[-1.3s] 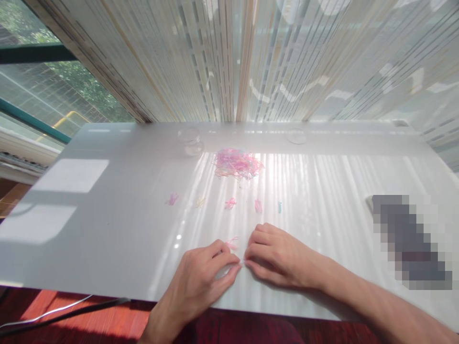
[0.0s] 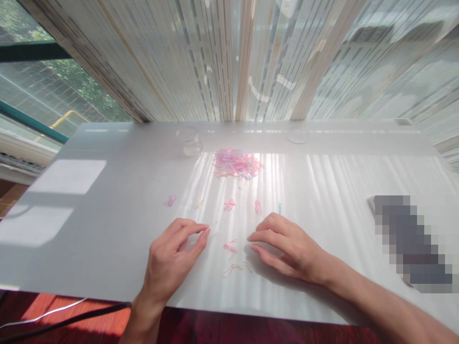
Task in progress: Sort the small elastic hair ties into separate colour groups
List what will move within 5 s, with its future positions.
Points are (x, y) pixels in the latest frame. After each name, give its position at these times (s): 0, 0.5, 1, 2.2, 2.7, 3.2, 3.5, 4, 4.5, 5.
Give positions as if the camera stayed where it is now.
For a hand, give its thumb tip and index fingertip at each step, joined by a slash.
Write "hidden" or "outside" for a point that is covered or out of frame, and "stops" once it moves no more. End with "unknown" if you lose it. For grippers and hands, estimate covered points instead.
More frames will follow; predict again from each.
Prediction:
purple hair tie: (210, 227) (171, 201) (172, 202) (177, 210) (179, 213) (168, 204) (171, 202) hidden hidden hidden
left hand: (203, 231)/(206, 232) (166, 207)/(165, 209) (168, 207)/(169, 208) (166, 207)/(167, 204) (171, 220)/(172, 216) (158, 208)/(161, 209) (165, 206)/(166, 208) (183, 221)/(188, 220) (239, 264)/(243, 266) (236, 263)/(242, 270)
right hand: (257, 246)/(250, 244) (262, 236)/(253, 237) (274, 211)/(270, 185) (269, 213)/(262, 190) (270, 213)/(263, 191) (270, 212)/(263, 192) (271, 211)/(264, 194) (271, 212)/(265, 194) (268, 224)/(261, 221) (270, 225)/(262, 221)

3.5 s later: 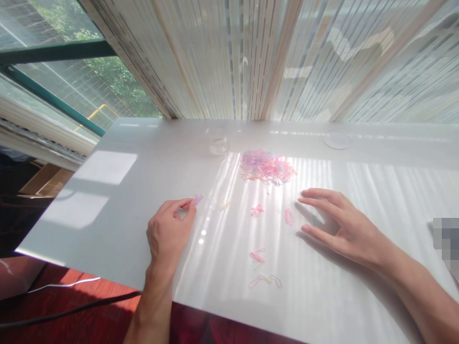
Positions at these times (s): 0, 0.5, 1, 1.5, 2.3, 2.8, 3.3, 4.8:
purple hair tie: (276, 282) (276, 282) (276, 282) (277, 284) (283, 271) (279, 270) (279, 268) (287, 220)
left hand: (191, 205)/(191, 206) (212, 224)/(216, 223) (268, 277)/(272, 280) (266, 277)/(272, 286) (273, 271)/(282, 279) (270, 273)/(275, 276) (268, 268)/(277, 272) (277, 221)/(282, 226)
right hand: (306, 224)/(297, 203) (305, 225)/(300, 204) (305, 240)/(298, 235) (309, 242)/(300, 236) (299, 280)/(293, 281) (290, 277)/(287, 279) (292, 275)/(287, 273) (324, 214)/(315, 216)

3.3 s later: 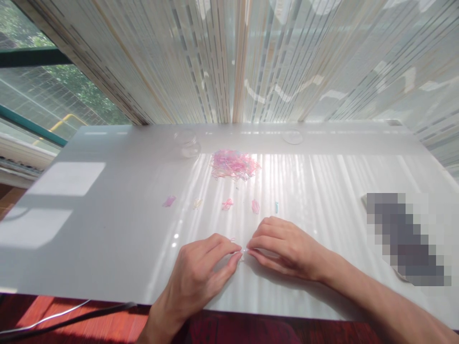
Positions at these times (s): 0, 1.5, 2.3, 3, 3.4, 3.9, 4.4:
purple hair tie: (244, 250) (254, 210) (168, 204) (170, 202) hidden hidden hidden
pink hair tie: (229, 247) (229, 247) (229, 247) (229, 247) (229, 247) (228, 252) (240, 256)
left hand: (234, 252)/(241, 254) (244, 212)/(249, 215) (162, 209)/(162, 210) (165, 214)/(168, 210) (213, 252)/(222, 247) (219, 252)/(226, 257) (229, 257)/(237, 260)
right hand: (252, 253)/(250, 253) (279, 199)/(273, 202) (278, 199)/(273, 201) (278, 198)/(273, 198) (270, 211)/(263, 214) (255, 240)/(248, 242) (245, 260)/(243, 260)

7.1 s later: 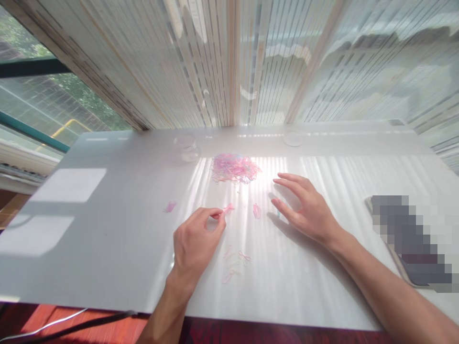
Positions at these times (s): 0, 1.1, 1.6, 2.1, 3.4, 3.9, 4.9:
pink hair tie: (229, 254) (229, 254) (228, 255) (226, 255) (229, 210) hidden hidden
yellow hair tie: (237, 266) (237, 266) (237, 266) (237, 266) (237, 266) (233, 266) (251, 242)
left hand: (218, 215)/(221, 218) (222, 219)/(224, 212) (227, 251)/(237, 251) (217, 257)/(221, 260) (216, 262)/(220, 261) (221, 264)/(227, 272) (242, 245)/(245, 244)
right hand: (275, 199)/(272, 182) (263, 217)/(263, 188) (270, 207)/(265, 192) (266, 213)/(263, 196) (264, 220)/(258, 207) (264, 220)/(258, 209) (260, 245)/(257, 247)

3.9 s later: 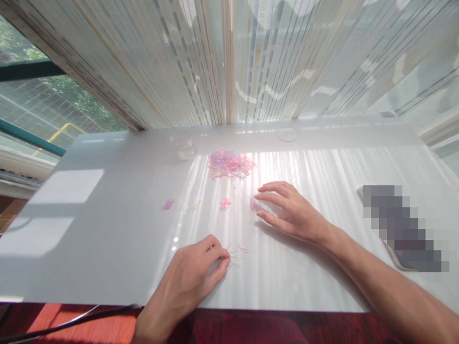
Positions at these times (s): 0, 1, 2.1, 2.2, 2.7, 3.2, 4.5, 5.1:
yellow hair tie: (232, 258) (248, 234) (194, 206) (196, 205) (195, 206) (197, 205) (197, 205) hidden
left hand: (220, 256)/(226, 264) (240, 237)/(242, 235) (187, 213)/(186, 212) (188, 212)/(187, 212) (188, 213)/(188, 213) (196, 211)/(190, 205) (198, 218)/(199, 217) (207, 241)/(214, 243)
right hand: (261, 213)/(254, 202) (256, 235)/(253, 237) (276, 193)/(268, 193) (277, 190)/(269, 191) (275, 189)/(268, 190) (274, 192)/(267, 194) (278, 189)/(271, 191) (261, 217)/(253, 220)

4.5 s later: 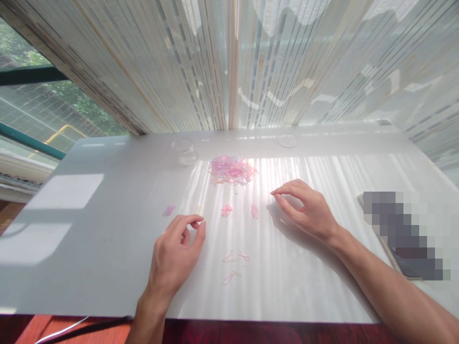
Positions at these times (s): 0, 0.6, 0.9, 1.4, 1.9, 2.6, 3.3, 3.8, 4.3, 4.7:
pink hair tie: (244, 256) (244, 256) (244, 256) (243, 258) (246, 250) (245, 247) (225, 212) stops
left hand: (200, 225)/(201, 225) (209, 250)/(215, 252) (221, 258)/(227, 259) (228, 256)/(234, 254) (237, 253)/(243, 257) (236, 249)/(242, 251) (219, 215)/(222, 216) (221, 219)/(222, 210) stops
right hand: (280, 197)/(273, 199) (263, 225)/(255, 229) (250, 260)/(248, 260) (251, 254)/(251, 260) (254, 255)/(251, 251) (257, 248)/(256, 251) (262, 232)/(256, 233) (271, 213)/(264, 210) (263, 228)/(260, 193) (263, 229)/(261, 194)

